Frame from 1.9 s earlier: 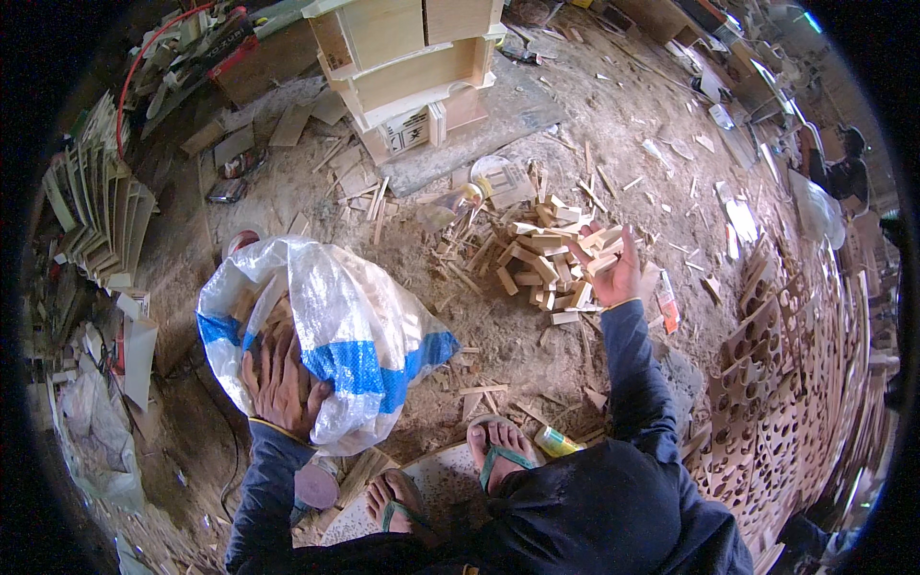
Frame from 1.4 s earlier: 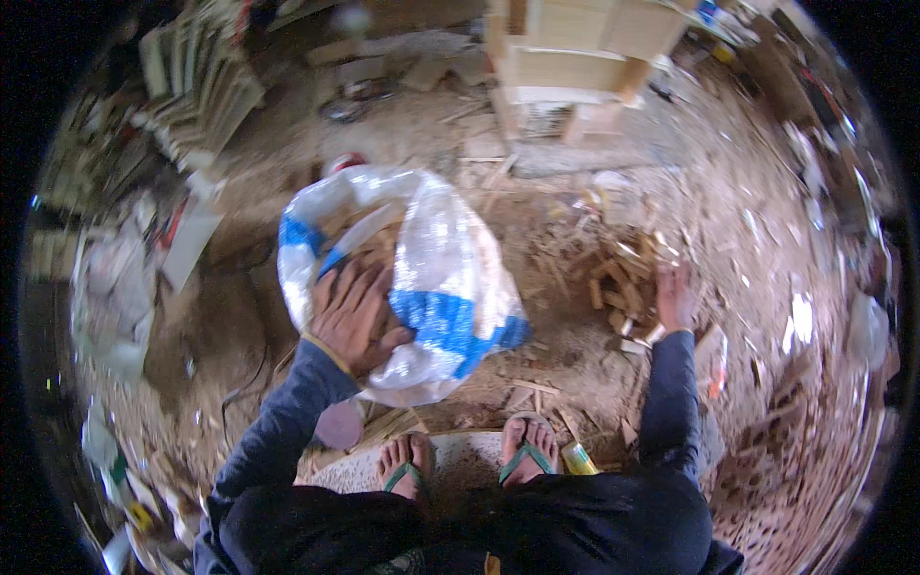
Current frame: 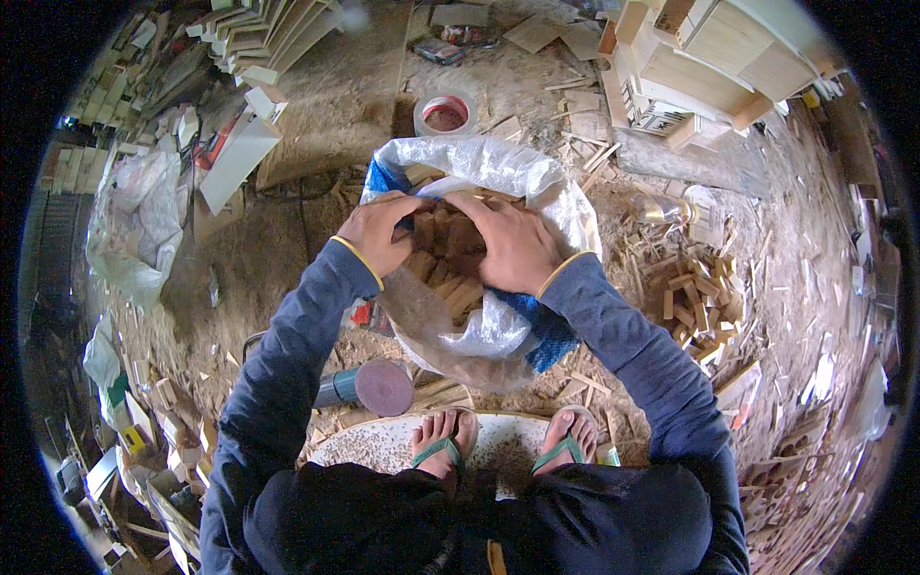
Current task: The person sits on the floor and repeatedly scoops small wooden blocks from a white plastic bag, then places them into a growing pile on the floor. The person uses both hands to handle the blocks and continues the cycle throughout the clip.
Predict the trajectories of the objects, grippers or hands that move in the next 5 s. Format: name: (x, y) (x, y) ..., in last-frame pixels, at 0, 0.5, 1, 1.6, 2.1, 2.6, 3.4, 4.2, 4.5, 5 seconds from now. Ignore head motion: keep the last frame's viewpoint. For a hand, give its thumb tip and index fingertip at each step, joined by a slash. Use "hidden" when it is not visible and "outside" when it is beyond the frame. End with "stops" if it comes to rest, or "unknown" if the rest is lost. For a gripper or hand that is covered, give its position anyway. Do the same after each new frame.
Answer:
handful of wooden blocks: (447, 234) (446, 239) (474, 236) (471, 228) (479, 224) (483, 226) (488, 240) (466, 238) stops
left hand: (401, 241)/(421, 203) (415, 249)/(426, 206) (443, 262)/(459, 190) (449, 240)/(445, 188) (468, 230)/(466, 197) (460, 221)/(455, 200) (465, 219)/(458, 207) (449, 219)/(441, 211) (454, 227)/(445, 217) (477, 236)/(467, 218)
right hand: (470, 252)/(454, 196) (468, 245)/(453, 199) (509, 248)/(489, 200) (505, 226)/(503, 193) (509, 205)/(513, 184) (519, 236)/(524, 204) (509, 265)/(512, 220) (507, 252)/(512, 228) (508, 253)/(509, 236) (496, 269)/(496, 234)

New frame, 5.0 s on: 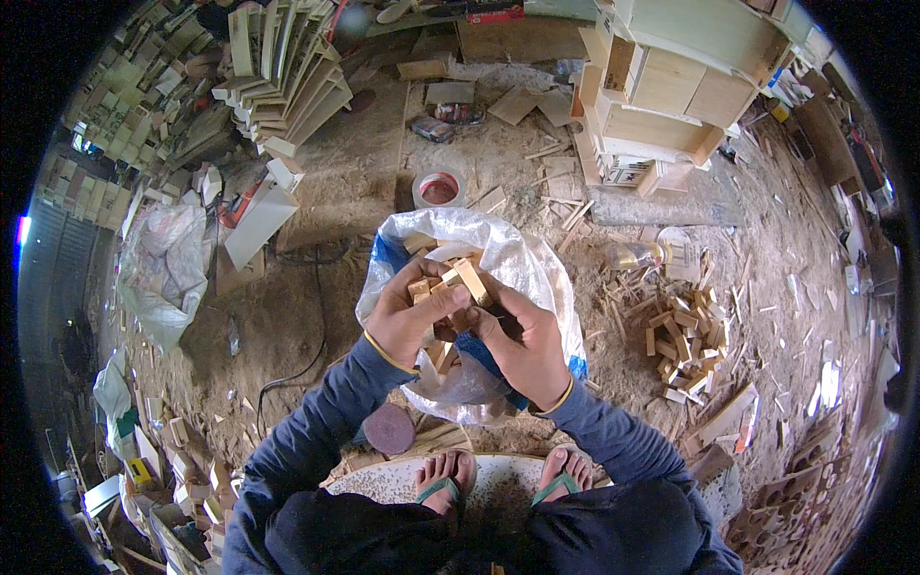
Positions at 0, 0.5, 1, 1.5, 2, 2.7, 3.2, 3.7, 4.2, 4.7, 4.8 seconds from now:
handful of wooden blocks: (448, 286) (458, 283) (471, 285) (475, 289) (474, 300) (478, 299) (603, 258) (707, 313) hidden hidden hidden
few small wooden blocks: hidden hidden hidden hidden hidden hidden (402, 302) (431, 286) (402, 289) (397, 273) (398, 273)
left hand: (457, 288)/(452, 275) (482, 306)/(448, 256) (433, 287)/(450, 257) (433, 292)/(464, 253) (440, 317)/(474, 249) (439, 305)/(481, 248) (389, 277)/(429, 236) (385, 237)/(449, 235) (349, 238)/(415, 227) (395, 266)/(404, 238) (398, 271)/(409, 246)
right hand: (476, 315)/(476, 288) (484, 319)/(492, 265) (518, 287)/(516, 253) (512, 296)/(523, 255) (487, 316)/(514, 259) (477, 326)/(509, 257) (579, 288)/(619, 243) (697, 333)/(727, 308) (611, 288)/(618, 258) (543, 337)/(549, 336) (549, 357)/(553, 355)

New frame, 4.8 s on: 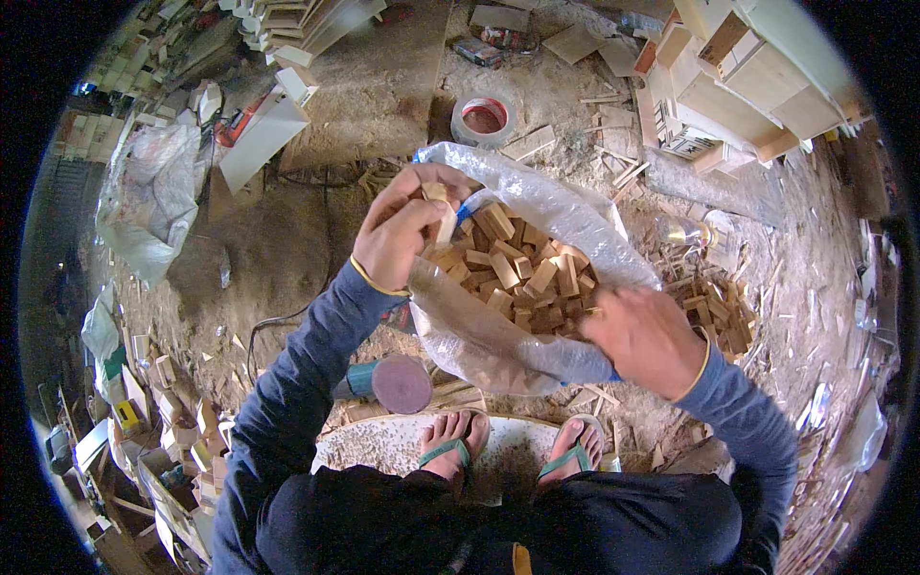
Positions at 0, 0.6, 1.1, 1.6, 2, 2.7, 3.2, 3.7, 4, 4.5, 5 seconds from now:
handful of wooden blocks: hidden hidden hidden (472, 277) (492, 284) (511, 254) (515, 273) (529, 256) (519, 258) (646, 242) (745, 329)
left hand: (441, 209)/(458, 179) (426, 243)/(393, 191) (397, 281)/(403, 276) (418, 293)/(417, 299) (440, 299)/(440, 307) (500, 262)/(501, 203) (479, 241)/(515, 224) (490, 252)/(513, 216) (459, 221)/(517, 203) (651, 307)/(649, 223) (458, 261)/(468, 235)
right hand: (601, 333)/(604, 331) (491, 280)/(485, 254) (443, 286)/(434, 232) (475, 292)/(461, 241) (493, 310)/(475, 264) (516, 276)/(518, 212) (545, 265)/(524, 206) (543, 238)/(536, 192) (514, 268)/(519, 197) (665, 200)/(612, 206) (762, 315)/(733, 294)

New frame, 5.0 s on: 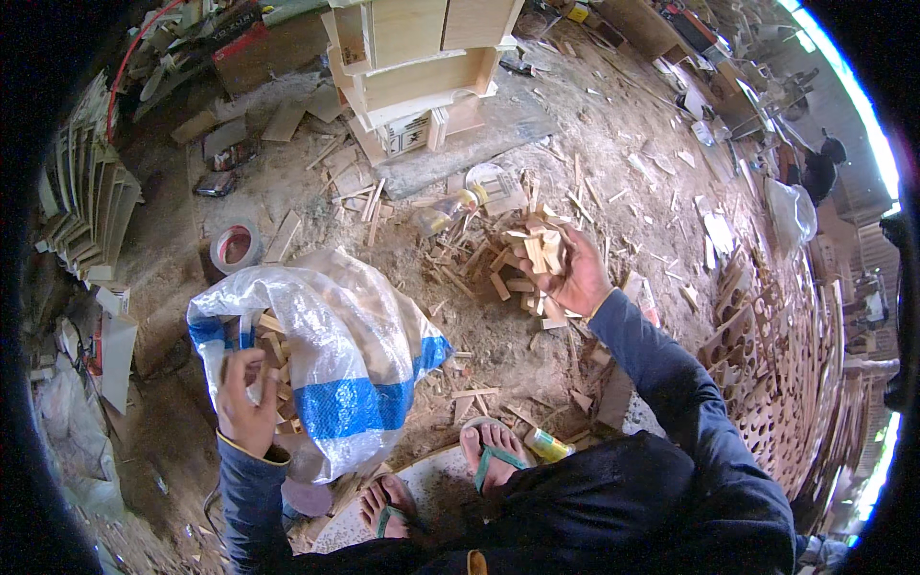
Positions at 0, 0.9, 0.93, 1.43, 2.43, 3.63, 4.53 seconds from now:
white and blue woven sack: (323, 359) (321, 362) (321, 363) (319, 366) (323, 364) (294, 380) (336, 356)
handful of wooden blocks: (540, 252) (571, 296) (570, 298) (555, 303) (555, 303) hidden hidden
handful of wooden blocks: hidden hidden hidden hidden hidden (254, 368) (273, 378)
left hand: (265, 378)/(259, 355) (309, 375)/(305, 345) (310, 375)/(305, 345) (320, 377)/(314, 347) (276, 372)/(262, 348) (228, 363)/(251, 346) (268, 380)/(258, 347)
right hand: (565, 221)/(524, 226) (582, 266)/(563, 281) (582, 266)/(563, 281) (590, 271)/(586, 263) (580, 311)/(578, 305) (327, 421)/(292, 421) (583, 344)/(583, 319)

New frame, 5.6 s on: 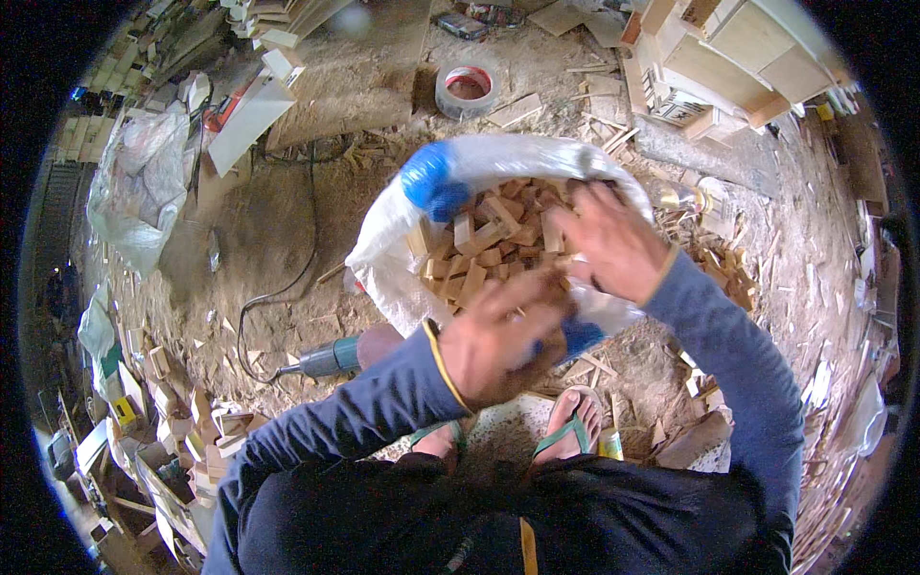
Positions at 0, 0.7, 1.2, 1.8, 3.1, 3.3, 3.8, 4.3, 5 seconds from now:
white and blue woven sack: (496, 244) (488, 262) stops
handful of wooden blocks: hidden hidden (464, 280) (514, 246) (523, 264) (520, 276) (525, 296) (562, 281) (586, 302)
small wooden block: hidden hidden hidden hidden (458, 279) (457, 288) (465, 306) (458, 273) (465, 241)
left hand: (548, 352)/(568, 310) (443, 342)/(420, 314) (448, 314)/(432, 282) (457, 270)/(464, 243) (490, 279)/(489, 241) (493, 299)/(495, 256) (509, 325)/(503, 276) (427, 248)/(479, 221) (469, 281)/(465, 215)
right hand: (574, 249)/(562, 218) (499, 284)/(467, 244) (492, 287)/(470, 241) (539, 257)/(533, 229) (553, 288)/(572, 252) (549, 297)/(564, 249) (523, 340)/(534, 273) (567, 291)/(549, 254) (639, 320)/(574, 256)

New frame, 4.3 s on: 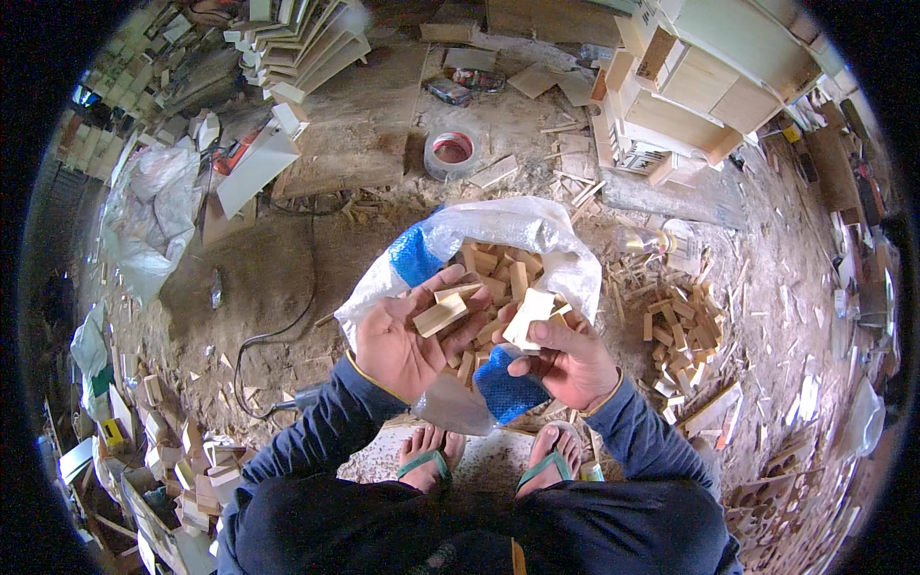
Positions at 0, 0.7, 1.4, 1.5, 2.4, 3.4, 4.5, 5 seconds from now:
handful of wooden blocks: (530, 319) (549, 334) (685, 332) hidden hidden hidden hidden hidden
small wooden block: (441, 313) (446, 285) (437, 292) (433, 293) hidden hidden hidden hidden
handful of wooden blocks: hidden hidden hidden hidden hidden (489, 269) (481, 286) (500, 299)
left hand: (415, 291)/(459, 271) (449, 318)/(446, 264) (420, 267)/(437, 271) (424, 271)/(427, 266) (403, 301)/(406, 278) (417, 263)/(418, 237) (472, 302)/(455, 274) (477, 300)/(454, 218)
right hand: (531, 325)/(518, 296) (591, 342)/(536, 294) (695, 336)/(721, 297) (688, 308)/(712, 271) (464, 293)/(448, 284) (492, 280)/(485, 244) (509, 286)/(504, 261) (539, 269)/(491, 261)

